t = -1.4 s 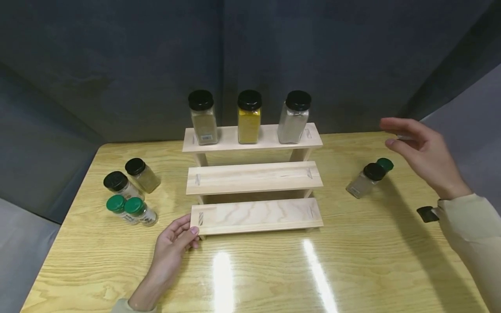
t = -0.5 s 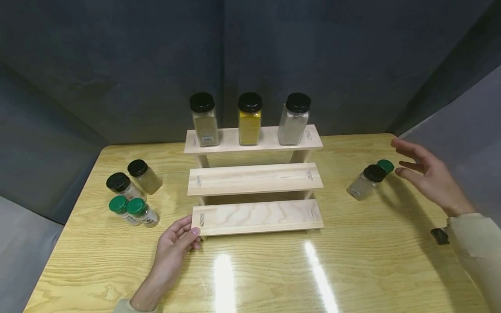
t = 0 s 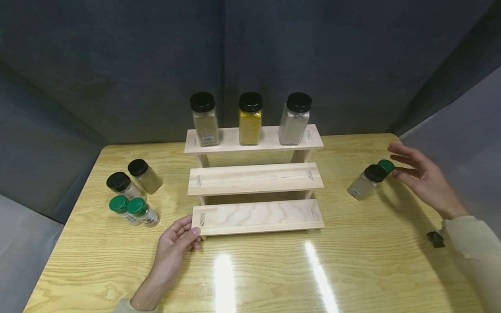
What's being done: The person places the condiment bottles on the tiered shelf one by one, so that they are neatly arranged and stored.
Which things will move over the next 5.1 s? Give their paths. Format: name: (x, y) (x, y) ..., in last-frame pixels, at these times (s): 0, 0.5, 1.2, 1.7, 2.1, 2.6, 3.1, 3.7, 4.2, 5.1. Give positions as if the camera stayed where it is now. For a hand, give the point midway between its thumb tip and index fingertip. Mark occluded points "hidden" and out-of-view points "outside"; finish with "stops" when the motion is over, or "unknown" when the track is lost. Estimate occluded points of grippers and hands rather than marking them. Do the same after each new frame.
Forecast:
green-capped bottle of red spice: (384, 168) (384, 168) (385, 168) (389, 172) (400, 168) (408, 167) (406, 159) (371, 161) (345, 162) (306, 164)
right hand: (393, 159) (390, 163) (388, 166) (396, 164) (409, 156) (418, 154) (422, 145) (386, 150) (360, 151) (319, 151)

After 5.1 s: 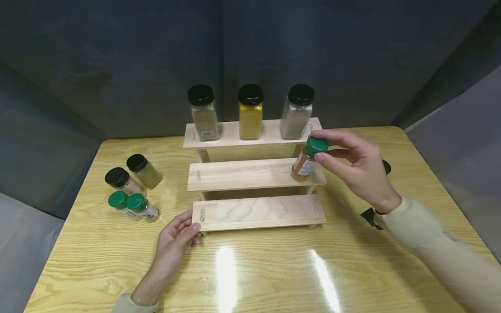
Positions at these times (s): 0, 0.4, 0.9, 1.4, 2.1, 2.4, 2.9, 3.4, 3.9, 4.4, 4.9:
green-capped bottle of red spice: (308, 159) (300, 159) stops
small black-capped jar of gray spice: (386, 169) (386, 169) (386, 169) (386, 169) (386, 169) (386, 169) (386, 169) (386, 169) (372, 177) stops
right hand: (322, 146) (311, 148) (308, 149) (306, 148) (330, 148) (348, 149) (373, 151) (379, 159) (376, 165) (378, 167) (381, 168)

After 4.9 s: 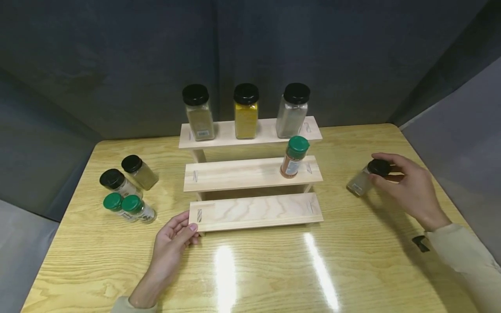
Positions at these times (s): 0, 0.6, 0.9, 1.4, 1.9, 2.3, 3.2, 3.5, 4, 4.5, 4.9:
small black-capped jar of gray spice: (368, 177) (369, 183) (363, 184) (337, 190) (302, 186) (286, 173) (260, 162) (255, 161) (251, 161) stops
right hand: (376, 166) (378, 170) (374, 172) (349, 175) (310, 172) (293, 161) (263, 149) (256, 149) (251, 149) (247, 149) (247, 147)

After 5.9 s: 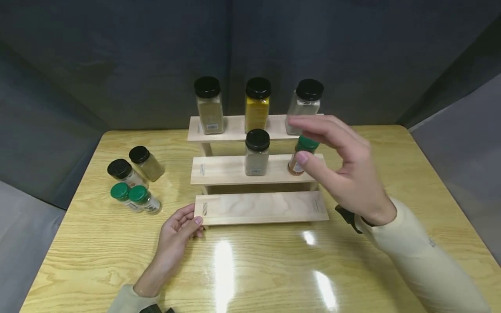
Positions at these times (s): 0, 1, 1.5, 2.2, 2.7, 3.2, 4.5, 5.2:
small green-capped shaker with patterned label: (144, 200) (144, 200) (144, 200) (144, 200) (144, 200) (146, 199) (158, 175) (199, 152)
left hand: (210, 210) (210, 209) (209, 209) (183, 211) (157, 189) (153, 193) (166, 167) (208, 141)
right hand: (300, 139) (344, 183) (325, 196) stops

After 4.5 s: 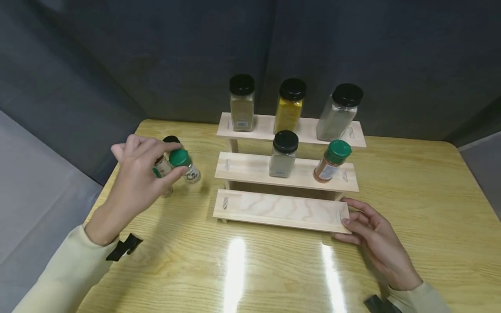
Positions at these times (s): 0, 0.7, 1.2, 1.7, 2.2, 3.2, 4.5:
small green-capped shaker with patterned label: (186, 166) (225, 148) (236, 152) stops
left hand: (193, 159) (236, 138) (247, 142) (249, 141) (245, 140) (157, 163) (166, 174)

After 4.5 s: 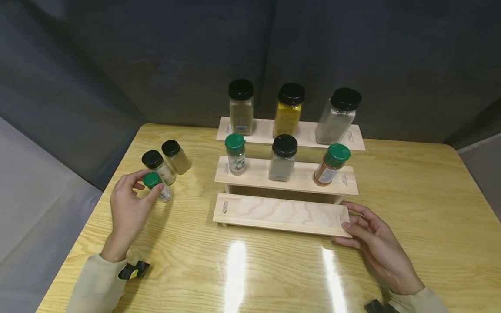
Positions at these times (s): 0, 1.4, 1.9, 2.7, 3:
small green-capped shaker with white label: (157, 187) (255, 206) (303, 212) (336, 208) (334, 207)
left hand: (166, 178) (258, 200) (311, 209) (348, 205) (345, 204)

